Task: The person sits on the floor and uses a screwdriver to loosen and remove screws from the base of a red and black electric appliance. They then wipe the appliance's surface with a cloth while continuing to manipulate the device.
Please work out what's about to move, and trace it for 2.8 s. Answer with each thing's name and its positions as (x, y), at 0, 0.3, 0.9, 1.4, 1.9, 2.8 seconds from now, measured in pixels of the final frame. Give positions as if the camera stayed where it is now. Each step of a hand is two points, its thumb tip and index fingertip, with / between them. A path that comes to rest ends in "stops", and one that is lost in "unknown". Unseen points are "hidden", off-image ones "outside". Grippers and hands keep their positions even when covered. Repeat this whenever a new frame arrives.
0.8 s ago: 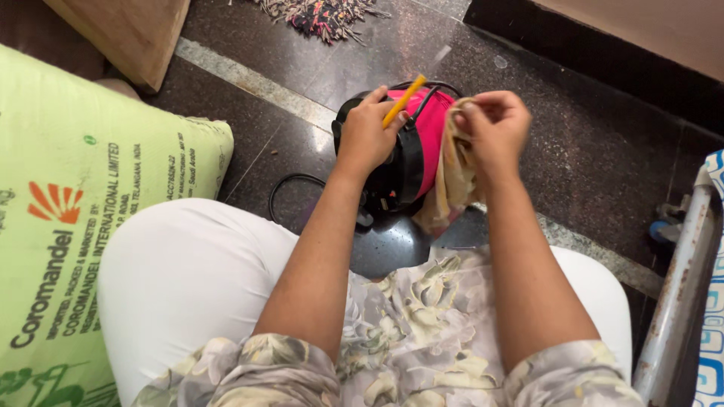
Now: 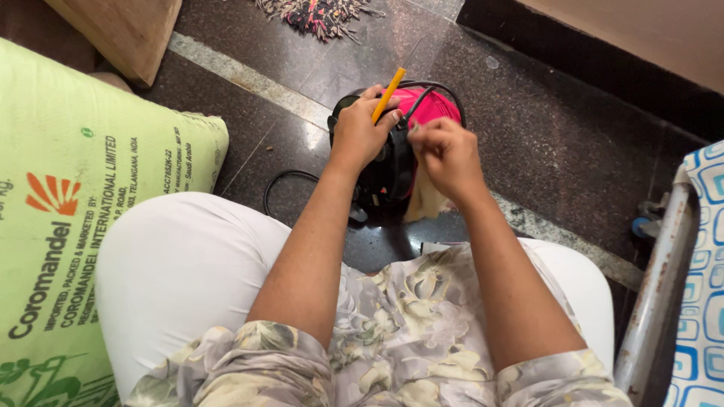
beige cloth: (425, 187) (392, 195) (408, 198) (387, 196) (423, 176) (419, 196)
right hand: (428, 147)/(414, 139) (411, 142)/(403, 132) (424, 152)/(421, 145) (392, 181)/(384, 171) (430, 136)/(430, 122) (430, 158)/(421, 148)

